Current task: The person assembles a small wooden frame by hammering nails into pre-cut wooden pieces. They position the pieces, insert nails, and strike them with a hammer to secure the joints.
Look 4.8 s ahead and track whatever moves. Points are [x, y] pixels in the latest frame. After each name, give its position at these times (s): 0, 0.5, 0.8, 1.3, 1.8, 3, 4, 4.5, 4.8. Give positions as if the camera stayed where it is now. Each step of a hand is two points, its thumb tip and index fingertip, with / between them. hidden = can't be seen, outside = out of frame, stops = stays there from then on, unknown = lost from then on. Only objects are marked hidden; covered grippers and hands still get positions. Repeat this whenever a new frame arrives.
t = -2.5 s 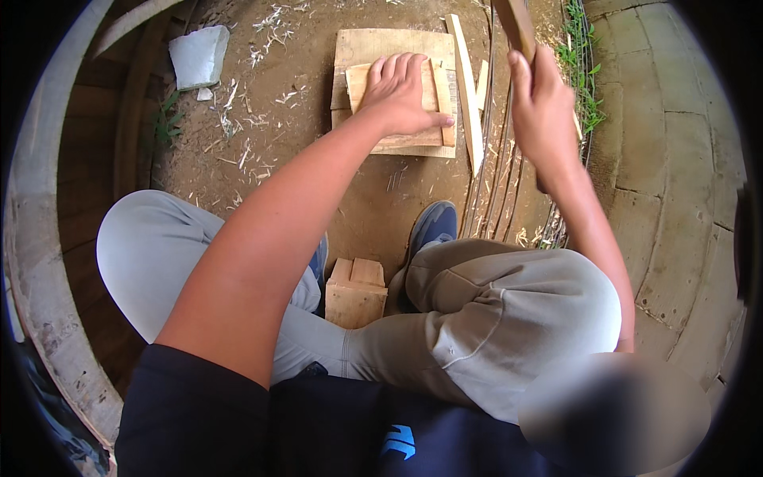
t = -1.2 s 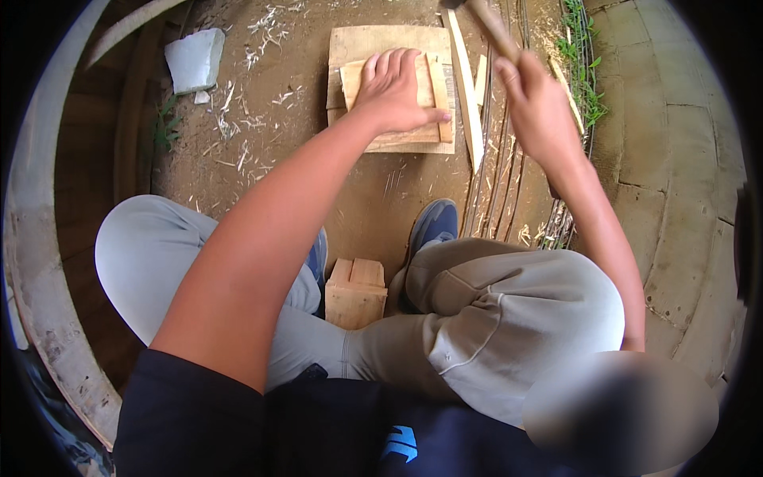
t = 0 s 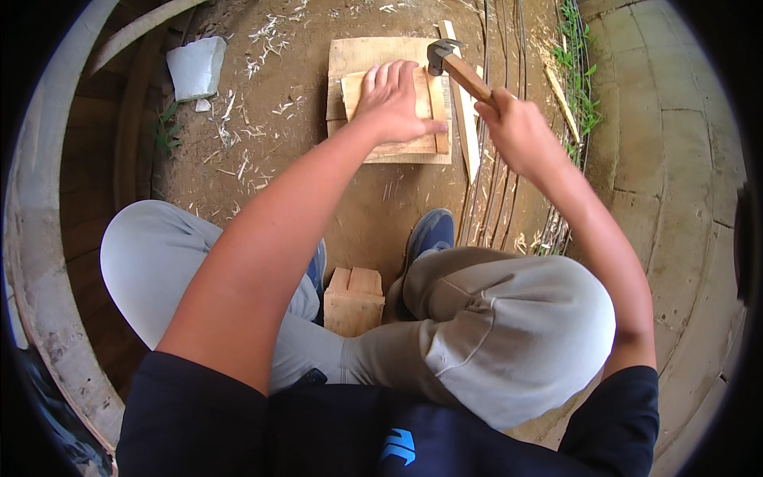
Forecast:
claw hammer with wooden handle: [473, 83] [528, 47] [508, 49] [483, 84] [473, 32] [530, 15] [534, 75] [487, 145] [511, 171]
left hand: [445, 129]/[410, 60] [444, 127]/[408, 58] [445, 129]/[404, 56] [447, 124]/[410, 53] [443, 125]/[408, 56] [444, 125]/[407, 56] [438, 127]/[418, 58] [424, 131]/[402, 61] [422, 121]/[399, 55]
right hand: [484, 98]/[495, 111] [512, 55]/[510, 73] [493, 65]/[502, 84] [496, 103]/[506, 113] [484, 51]/[501, 73] [511, 44]/[516, 65] [525, 84]/[524, 104] [472, 158]/[484, 156] [429, 120]/[448, 107]

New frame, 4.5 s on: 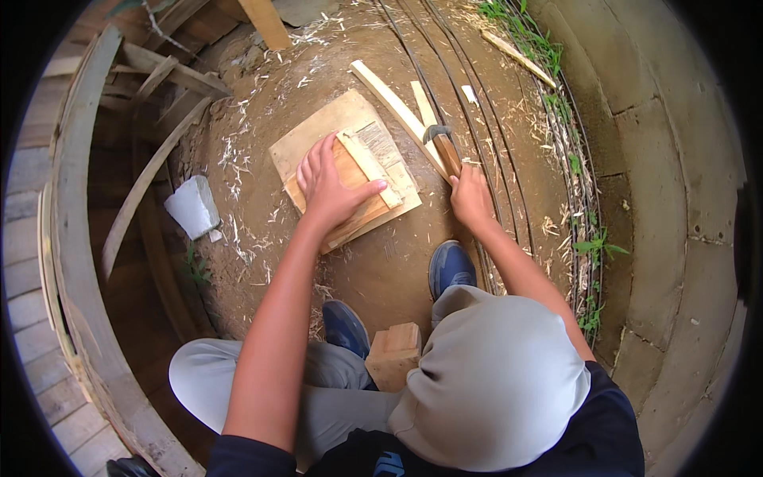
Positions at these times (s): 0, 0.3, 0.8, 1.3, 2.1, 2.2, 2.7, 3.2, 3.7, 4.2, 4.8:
claw hammer with wooden handle: [451, 161] [449, 203] [449, 203] [449, 203] [449, 203] [449, 203] [449, 203] [449, 203] [449, 203] [449, 203] [458, 167]
short narrow wooden strip: [367, 165] [362, 159] [364, 143] [346, 125] [411, 91] [418, 98] stops
left hand: [382, 188]/[328, 135] [373, 181]/[322, 132] [383, 208]/[321, 131] [383, 206]/[321, 131] [388, 209]/[324, 128] [390, 209]/[328, 129] [379, 212]/[320, 136] [376, 215]/[319, 136] unknown
right hand: [452, 175]/[464, 165] [373, 181]/[390, 152] [384, 159]/[394, 153] [340, 136]/[351, 106] [411, 114]/[418, 109] [437, 156]/[444, 170] [616, 450]/[651, 442] [639, 386]/[661, 399] [628, 390]/[660, 407] [635, 400]/[658, 412] [462, 206]/[474, 195]

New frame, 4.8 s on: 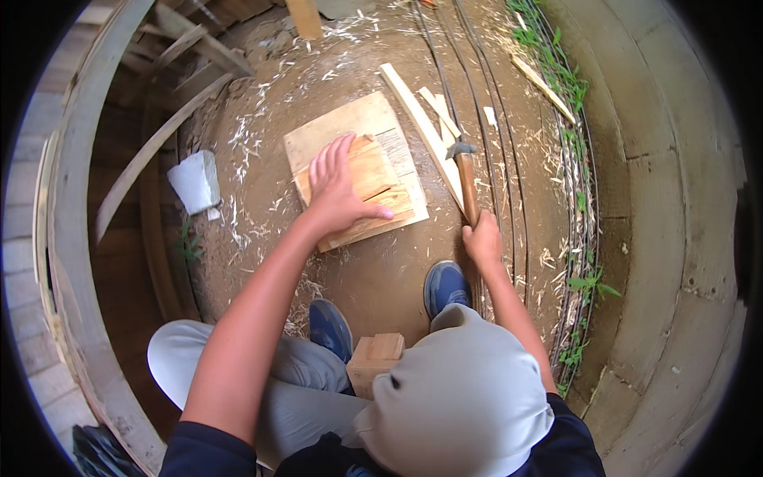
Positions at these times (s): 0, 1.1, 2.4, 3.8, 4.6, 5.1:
claw hammer with wooden handle: [467, 188] [325, 183] [332, 217] [430, 148] [388, 275] [388, 275]
left hand: [392, 221]/[346, 135] [403, 205]/[351, 127] [407, 204]/[354, 125] [398, 209]/[347, 132] [326, 173]/[299, 163] [325, 176]/[304, 173]
right hand: [465, 228]/[479, 218] [433, 171]/[427, 149] [414, 224]/[421, 219] [471, 159]/[483, 155] [381, 158]/[378, 129] [384, 154]/[378, 129]

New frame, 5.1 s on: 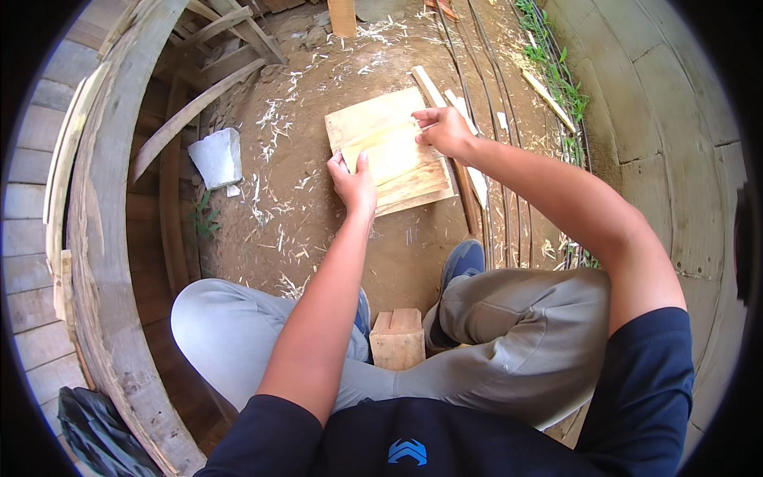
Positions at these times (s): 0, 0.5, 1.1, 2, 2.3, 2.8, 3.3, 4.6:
thin wooden slat: [404, 181] [404, 181] [404, 181] [395, 188] [394, 188] [396, 186] [405, 188] [375, 116]
left hand: [362, 154]/[341, 151] [367, 152]/[349, 140] [366, 152]/[356, 139] [367, 150]/[358, 137] [368, 149]/[359, 137] [391, 167]/[353, 133] [400, 194]/[351, 133] [376, 130]/[373, 132]
right hand: [418, 139]/[414, 119] [421, 139]/[415, 115] [420, 162]/[397, 118] [429, 193]/[402, 176] [425, 195]/[398, 178] [435, 194]/[406, 180] [444, 190]/[416, 178] [414, 126]/[411, 123]

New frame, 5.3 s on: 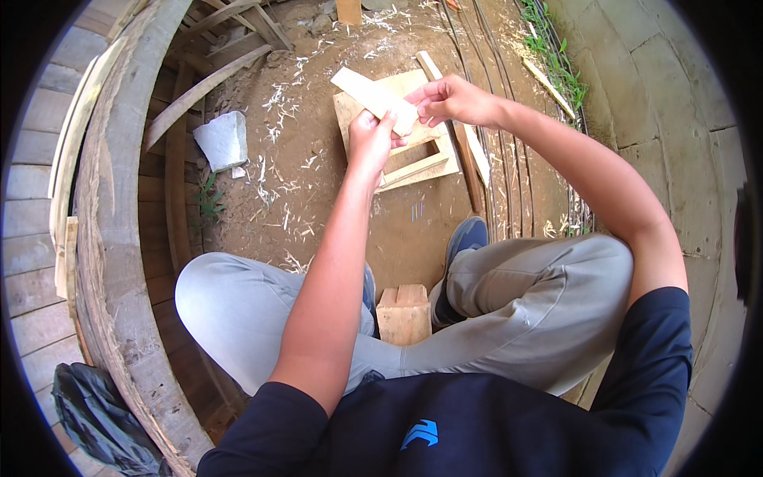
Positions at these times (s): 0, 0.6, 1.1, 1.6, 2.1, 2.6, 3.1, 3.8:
thin wooden slat: [374, 99] [461, 80] [480, 154] stops
thin wooden slat: [386, 110] [386, 110] [393, 105] [400, 100] [400, 104] [413, 93] [425, 93] [477, 143]
left hand: [395, 109]/[397, 106] [395, 136]/[353, 107] [408, 156]/[392, 97] [408, 152]/[391, 105] [413, 151]/[393, 109] [422, 148]/[392, 102] [396, 132]/[355, 115] [411, 157]/[379, 123]
right hand: [419, 112]/[403, 106] [461, 74]/[461, 79] [427, 119]/[444, 91] [431, 143]/[410, 98] [432, 137]/[410, 100] [435, 138]/[414, 92] [437, 141]/[422, 85] [457, 164]/[460, 126]

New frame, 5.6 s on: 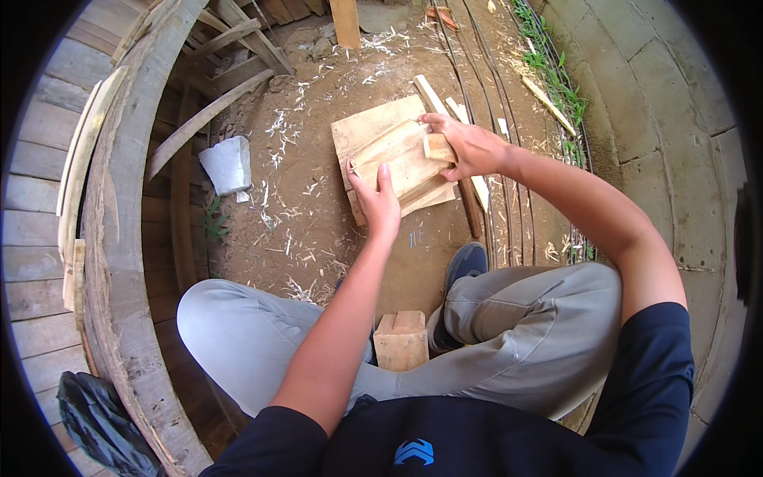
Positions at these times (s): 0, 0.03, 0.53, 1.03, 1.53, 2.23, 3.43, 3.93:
claw hammer with wooden handle: [469, 197] [469, 197] [469, 197] [469, 197] [469, 197] [469, 197] [469, 197] [470, 161]
small wooden box frame: [403, 176] [402, 176] [399, 168] [399, 168] [399, 168] [386, 164] [384, 167] [379, 167]
wide thin wooden panel: [398, 165] [396, 163] [395, 149] [400, 146] [399, 146] [389, 148] [387, 148] [382, 149]
thin wooden slat: [479, 186] [479, 186] [479, 186] [479, 186] [479, 186] [479, 186] [474, 165] hidden
thin wooden slat: [439, 148] [435, 143] [437, 98] [450, 125] [452, 117] [437, 212] [439, 267] [439, 267]
left hand: [385, 164]/[346, 158] [382, 164]/[345, 159] [373, 149]/[353, 151] [421, 195]/[397, 109] [410, 193]/[400, 120] [377, 196]/[394, 135] [374, 170]/[389, 118] [372, 171]/[387, 119]
right hand: [445, 170]/[431, 132] [443, 168]/[427, 129] [430, 139]/[424, 101] [475, 134]/[472, 124] [476, 128]/[471, 114] [459, 223]/[452, 209] [480, 185]/[483, 177] [469, 192]/[473, 187]

